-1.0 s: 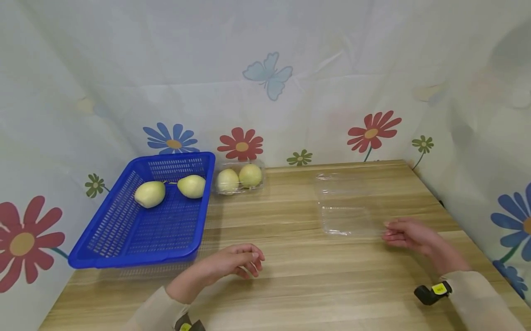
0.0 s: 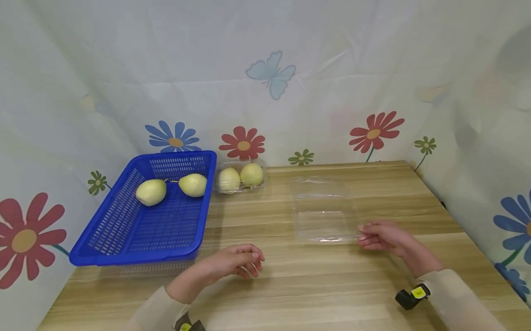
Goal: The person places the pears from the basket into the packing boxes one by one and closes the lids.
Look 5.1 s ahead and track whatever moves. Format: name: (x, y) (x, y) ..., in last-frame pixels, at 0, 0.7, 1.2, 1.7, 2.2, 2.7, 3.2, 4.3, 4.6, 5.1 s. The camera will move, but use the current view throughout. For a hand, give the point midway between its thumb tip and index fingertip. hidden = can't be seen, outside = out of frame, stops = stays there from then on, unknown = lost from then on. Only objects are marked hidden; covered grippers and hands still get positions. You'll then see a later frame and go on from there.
clear plastic clamshell box: (322, 209) (301, 212) stops
left hand: (257, 257) (257, 259) (250, 264) (233, 241) (186, 184) (168, 173) (154, 181) (156, 189) (154, 190) (153, 181)
right hand: (350, 229) (329, 230) stops

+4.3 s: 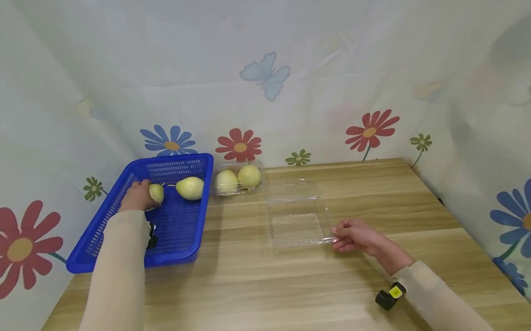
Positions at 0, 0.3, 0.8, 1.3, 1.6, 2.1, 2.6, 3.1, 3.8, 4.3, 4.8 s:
pale yellow pear: (151, 195) (151, 195) (148, 188) (146, 170) (144, 163) (150, 145) (161, 152) (175, 163) (205, 176) (238, 183) (256, 187)
left hand: (153, 193) (151, 194) (150, 185) (145, 166) (142, 158) (146, 143) (156, 150) (170, 160) (199, 172) (232, 178) (252, 180)

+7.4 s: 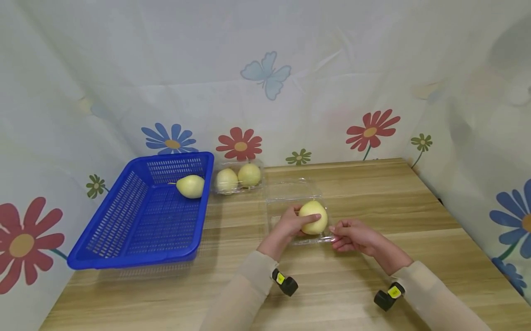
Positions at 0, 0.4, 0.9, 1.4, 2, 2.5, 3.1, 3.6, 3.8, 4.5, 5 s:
left hand: (306, 212) (306, 213) (307, 214) (303, 212) (291, 202) (279, 210) (247, 218) (215, 187) (203, 177) (191, 167) (195, 161)

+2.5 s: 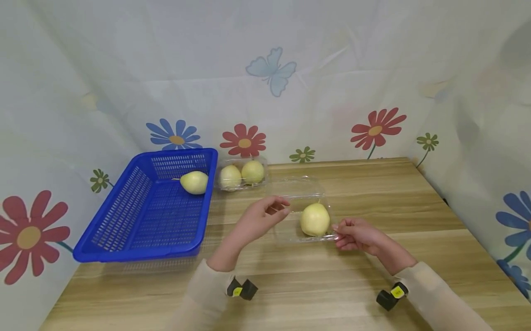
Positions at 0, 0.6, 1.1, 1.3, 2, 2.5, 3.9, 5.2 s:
left hand: (283, 208) (251, 215) (219, 184) (207, 174) (195, 163) (199, 158) (201, 176) (189, 174)

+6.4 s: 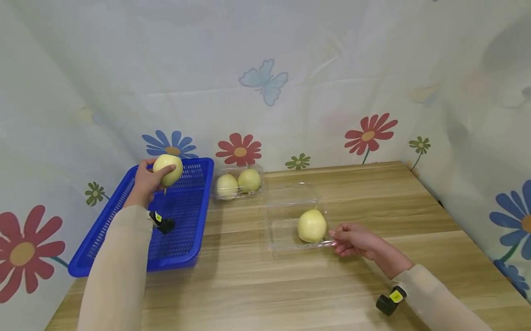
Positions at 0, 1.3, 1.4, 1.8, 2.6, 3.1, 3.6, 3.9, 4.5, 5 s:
pale yellow pear: (168, 170) (172, 148) (174, 147) (180, 143) (206, 149) (222, 158) (245, 177) (256, 184) (277, 200) (282, 206)
left hand: (164, 162) (164, 142) (167, 141) (174, 135) (199, 143) (213, 154) (238, 174) (249, 181) (270, 197) (276, 203)

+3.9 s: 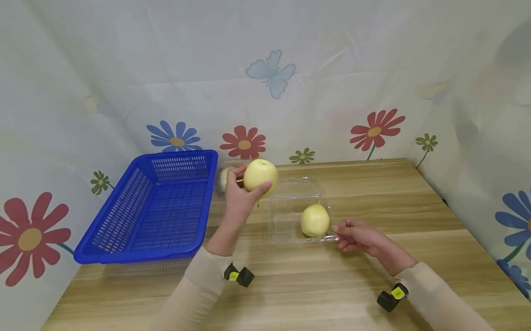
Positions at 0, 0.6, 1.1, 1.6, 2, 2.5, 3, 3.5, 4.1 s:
pale yellow pear: (261, 178) (281, 195) (286, 201) (289, 208) (290, 209) (291, 213) stops
left hand: (254, 175) (274, 191) (280, 197) (285, 204) (286, 206) (287, 211) (287, 208) (272, 209) (261, 237)
right hand: (327, 229) (326, 230) (326, 230) (326, 230) (326, 230) (327, 230) (327, 230) (335, 219) (325, 184)

